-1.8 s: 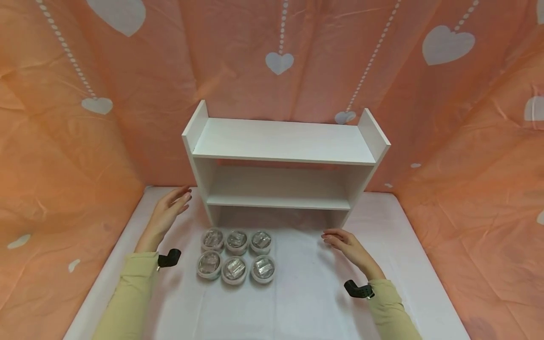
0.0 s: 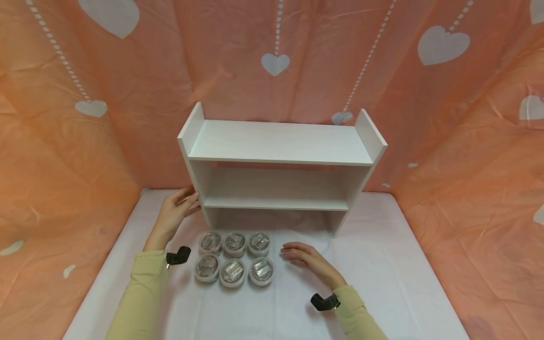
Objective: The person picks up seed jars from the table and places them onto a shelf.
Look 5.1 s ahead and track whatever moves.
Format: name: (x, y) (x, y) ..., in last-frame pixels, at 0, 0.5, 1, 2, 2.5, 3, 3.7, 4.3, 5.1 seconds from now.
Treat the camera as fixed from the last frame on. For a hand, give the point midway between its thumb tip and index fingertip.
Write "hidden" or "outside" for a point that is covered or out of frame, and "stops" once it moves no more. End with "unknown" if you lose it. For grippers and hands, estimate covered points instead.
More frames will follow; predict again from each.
clear plastic seed jar with green label: (261, 272) (261, 272) (261, 272) (262, 272) (262, 272) (262, 272) (267, 270) (279, 257) (278, 231)
right hand: (284, 250) (277, 257) (272, 262) (264, 269) (261, 271) (261, 271) (264, 269) (277, 256) (277, 230)

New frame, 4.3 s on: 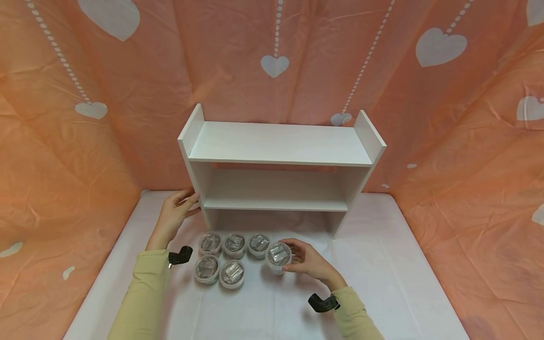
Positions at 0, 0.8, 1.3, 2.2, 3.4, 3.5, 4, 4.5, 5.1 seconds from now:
clear plastic seed jar with green label: (279, 258) (278, 232) (276, 213) (257, 161) (242, 137) (241, 136) (235, 132) (230, 132) (228, 131)
right hand: (276, 257) (277, 231) (275, 211) (257, 156) (240, 130) (238, 129) (237, 125) (232, 123) (238, 119)

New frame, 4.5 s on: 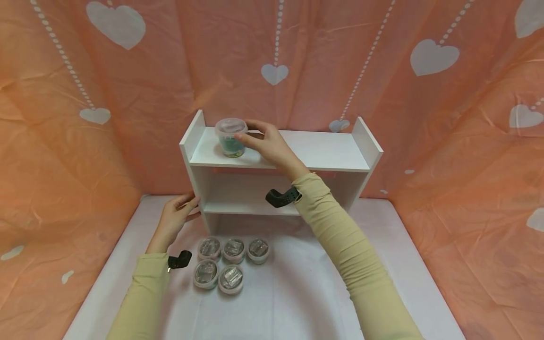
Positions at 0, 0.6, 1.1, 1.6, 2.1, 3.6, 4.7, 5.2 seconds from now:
right hand: (233, 128) (238, 124) (250, 126) (263, 132) (266, 160) (257, 208) (246, 237) (240, 250)

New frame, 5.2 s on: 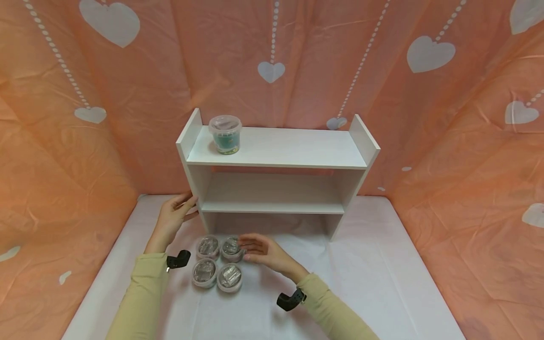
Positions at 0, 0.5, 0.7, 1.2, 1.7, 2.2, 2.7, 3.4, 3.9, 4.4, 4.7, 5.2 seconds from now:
clear plastic seed jar with red label: (229, 278) (229, 278) (229, 278) (229, 278) (229, 278) (229, 278) (230, 278) (230, 278) (230, 277) (231, 272) (235, 262) (245, 250)
right hand: (238, 248) (236, 256) (235, 259) (234, 264) (231, 268) (231, 273) (230, 276) (229, 277) (229, 275) (230, 271) (234, 261) (244, 248)

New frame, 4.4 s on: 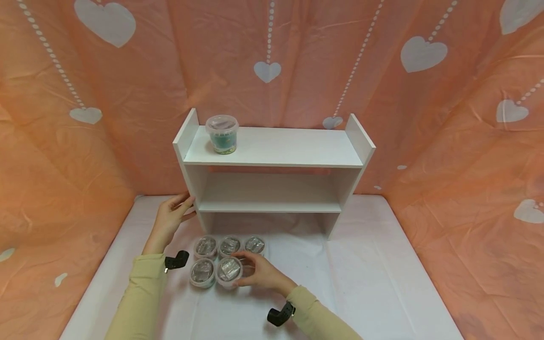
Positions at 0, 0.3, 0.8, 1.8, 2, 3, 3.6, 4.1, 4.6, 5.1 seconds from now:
clear plastic seed jar with red label: (229, 272) (232, 262) (243, 250) (258, 229) (263, 220) (281, 175) (283, 156) (283, 143) (280, 140) (278, 137)
right hand: (228, 271) (231, 261) (242, 248) (257, 226) (263, 219) (281, 169) (284, 148) (284, 136) (282, 130) (282, 130)

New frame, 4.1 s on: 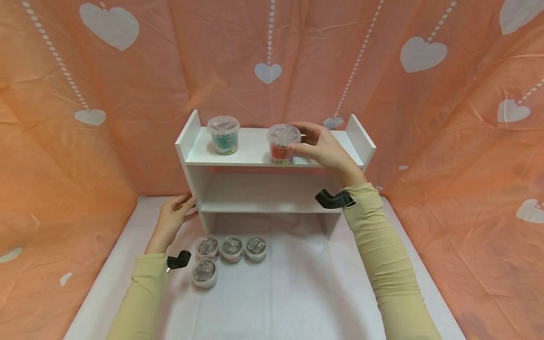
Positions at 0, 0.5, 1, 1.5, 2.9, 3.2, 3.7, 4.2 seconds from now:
right hand: (285, 136) (282, 131) (282, 130) (281, 128) (293, 126) (298, 125) (303, 131) (303, 143)

